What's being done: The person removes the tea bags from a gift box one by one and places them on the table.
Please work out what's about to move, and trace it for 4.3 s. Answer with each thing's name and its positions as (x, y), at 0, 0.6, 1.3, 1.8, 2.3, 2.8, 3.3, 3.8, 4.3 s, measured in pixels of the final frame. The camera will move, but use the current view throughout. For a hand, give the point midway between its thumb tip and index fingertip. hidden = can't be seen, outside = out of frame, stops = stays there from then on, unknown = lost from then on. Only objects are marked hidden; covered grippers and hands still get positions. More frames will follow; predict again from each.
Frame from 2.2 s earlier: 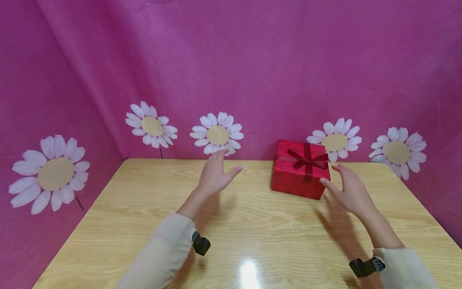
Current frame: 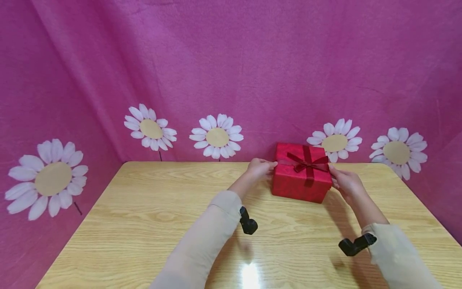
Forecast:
red gift box lid with ribbon bow: (303, 164) (300, 167) (291, 171) (282, 173) (277, 178) (272, 181) (267, 185) (261, 189) (256, 194)
red gift box base with black interior: (299, 190) (297, 194) (288, 199) (280, 203) (275, 207) (271, 211) (266, 215) (259, 220) (255, 227)
left hand: (277, 163) (274, 167) (264, 171) (255, 174) (251, 178) (246, 182) (241, 187) (235, 193) (229, 199)
right hand: (325, 166) (325, 172) (317, 177) (307, 179) (302, 181) (298, 185) (292, 187) (288, 191) (283, 196)

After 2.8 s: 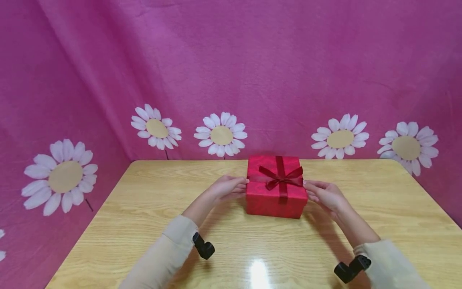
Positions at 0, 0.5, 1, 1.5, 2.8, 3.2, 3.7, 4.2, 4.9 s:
red gift box lid with ribbon bow: (276, 178) (270, 182) (265, 186) (259, 191) (253, 212) stops
red gift box base with black interior: (274, 208) (269, 212) (263, 217) (259, 224) (252, 249) stops
left hand: (250, 180) (244, 185) (239, 190) (233, 196) (224, 215) (226, 213) (227, 210) stops
right hand: (302, 182) (296, 185) (292, 189) (286, 193) (281, 213) (283, 212) (283, 210) (281, 207) (281, 205)

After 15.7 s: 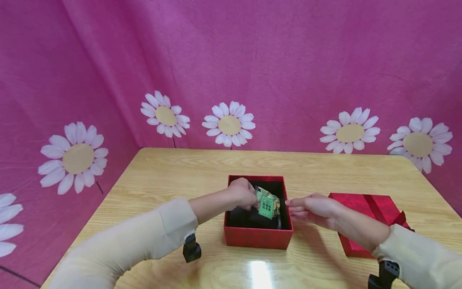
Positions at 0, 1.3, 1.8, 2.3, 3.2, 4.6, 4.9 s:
black tea bag with light green label: (266, 207) (231, 161) (214, 156) (213, 157) (214, 163) stops
left hand: (258, 200) (225, 157) (208, 154) (208, 155) (207, 163) (213, 165) (218, 169)

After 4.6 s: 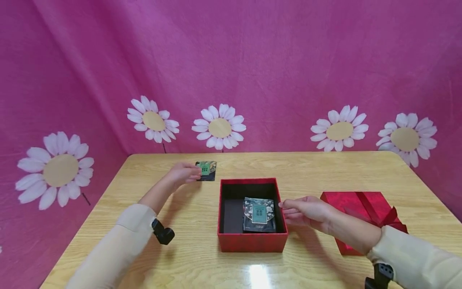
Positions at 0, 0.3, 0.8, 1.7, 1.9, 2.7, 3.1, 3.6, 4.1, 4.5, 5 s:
black tea bag with teal label: (259, 214) (259, 214) (259, 214) (259, 214) (259, 214) (261, 215) (262, 213) (267, 211) (271, 209) (266, 203) (257, 198)
left hand: (205, 168) (210, 173) (224, 175) (255, 192) (256, 193) (254, 198) (257, 194) (268, 197) (271, 198) (262, 193) (253, 189)

